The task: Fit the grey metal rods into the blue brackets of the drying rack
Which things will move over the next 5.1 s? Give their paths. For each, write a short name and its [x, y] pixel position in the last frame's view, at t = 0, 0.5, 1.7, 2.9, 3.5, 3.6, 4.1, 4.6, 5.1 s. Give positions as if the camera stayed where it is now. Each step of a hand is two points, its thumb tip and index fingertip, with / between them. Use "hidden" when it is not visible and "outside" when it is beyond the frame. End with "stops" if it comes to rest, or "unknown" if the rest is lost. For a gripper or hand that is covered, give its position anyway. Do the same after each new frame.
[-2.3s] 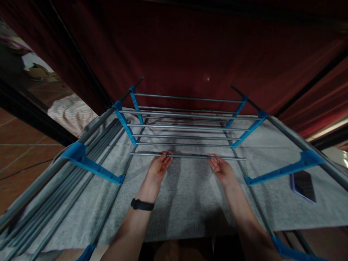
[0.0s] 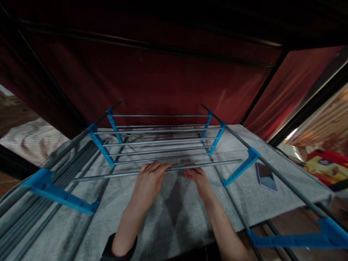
grey metal rod: [166, 169] [162, 171] [172, 172] [172, 166] [153, 167] [144, 163] [172, 163] [162, 172] [165, 172]
left hand: [162, 172]/[171, 167] [157, 174]/[163, 170] [160, 177]/[165, 175] [144, 168]/[141, 164] [168, 165]/[172, 165] [157, 163]/[162, 163] [166, 168]/[171, 159] [162, 175]/[162, 172] [157, 178]/[160, 175]
right hand: [186, 168]/[185, 169] [194, 162]/[195, 162] [189, 167]/[192, 168] [195, 165]/[197, 166] [181, 165]/[178, 168] [178, 169]/[175, 172] [185, 168]/[183, 168] [192, 165]/[193, 162] [197, 162]/[201, 164]

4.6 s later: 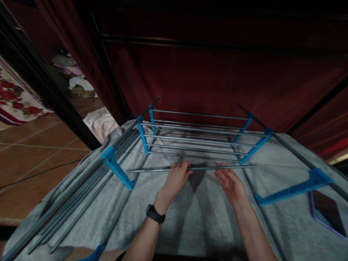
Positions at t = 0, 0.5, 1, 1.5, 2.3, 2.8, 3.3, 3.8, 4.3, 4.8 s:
grey metal rod: [190, 168] [193, 169] [193, 169] [193, 170] [192, 171] [207, 172] [206, 173] [207, 175] [208, 174] [203, 171]
left hand: [189, 172]/[189, 169] [184, 173]/[187, 170] [185, 171]/[186, 171] [184, 172]/[184, 171] [188, 174]/[190, 173] [180, 172]/[183, 173] [188, 175]/[190, 175] [194, 178]/[196, 177] [194, 179]/[196, 177] [189, 174]/[190, 174]
right hand: [224, 169]/[224, 166] [229, 167]/[232, 171] [242, 170]/[244, 171] [250, 173]/[250, 172] [222, 174]/[223, 172] [237, 174]/[236, 173] [228, 175]/[228, 174] [216, 173]/[216, 173] [220, 173]/[220, 172] [225, 172]/[226, 170]

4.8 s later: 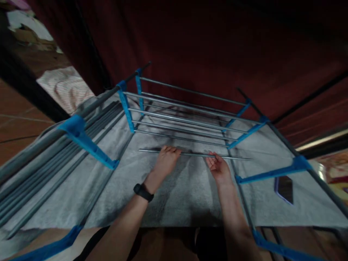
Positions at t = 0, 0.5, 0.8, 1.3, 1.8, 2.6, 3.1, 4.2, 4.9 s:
grey metal rod: [193, 154] [182, 150] [184, 149] [184, 150] [182, 147] [181, 147] [181, 149] [181, 147] [187, 148]
left hand: [179, 156]/[180, 156] [160, 147]/[164, 146] [155, 146]/[158, 145] [145, 145]/[145, 144] [143, 140]/[139, 137] [129, 133]/[124, 129] [130, 131]/[124, 131] [125, 132]/[123, 134] [142, 135]/[141, 136]
right hand: [214, 155]/[216, 154] [224, 156]/[226, 154] [231, 155]/[234, 155] [239, 159]/[236, 155] [233, 158]/[234, 155] [235, 163]/[237, 158] [236, 164]/[239, 160] [236, 159]/[239, 159] [228, 157]/[230, 156]

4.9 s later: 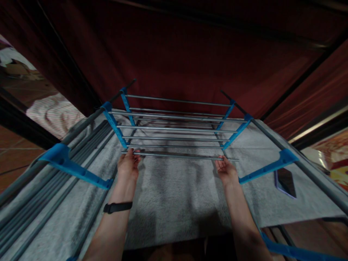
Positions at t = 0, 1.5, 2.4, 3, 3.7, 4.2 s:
grey metal rod: [181, 156] [173, 159] [177, 159] [168, 155] [166, 138] [174, 158]
left hand: [133, 150]/[132, 151] [179, 160]/[176, 158] [182, 160]/[181, 161] [186, 157]/[186, 154] [162, 149]/[165, 138] [174, 161]/[179, 155]
right hand: [223, 158]/[224, 157] [195, 161]/[198, 161] [193, 160]/[194, 161] [196, 156]/[193, 159] [196, 159]/[194, 159] [200, 159]/[200, 156]

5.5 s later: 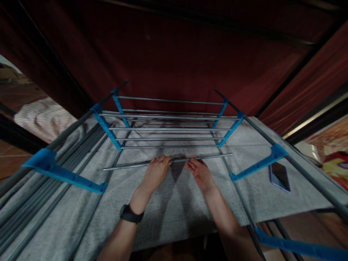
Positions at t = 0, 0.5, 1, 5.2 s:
grey metal rod: [172, 161] [173, 163] [175, 164] [173, 186]
left hand: [169, 163]/[171, 163] [171, 165]/[173, 163] [173, 167]/[176, 164] [169, 192]/[176, 185]

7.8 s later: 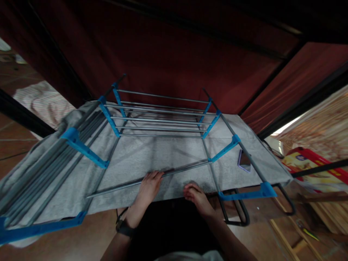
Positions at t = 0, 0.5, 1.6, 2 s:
grey metal rod: [158, 175] [165, 178] [165, 176] [167, 173]
right hand: [188, 189]/[187, 190] [198, 176]/[197, 177] [204, 171]/[203, 171] [207, 172]/[205, 173]

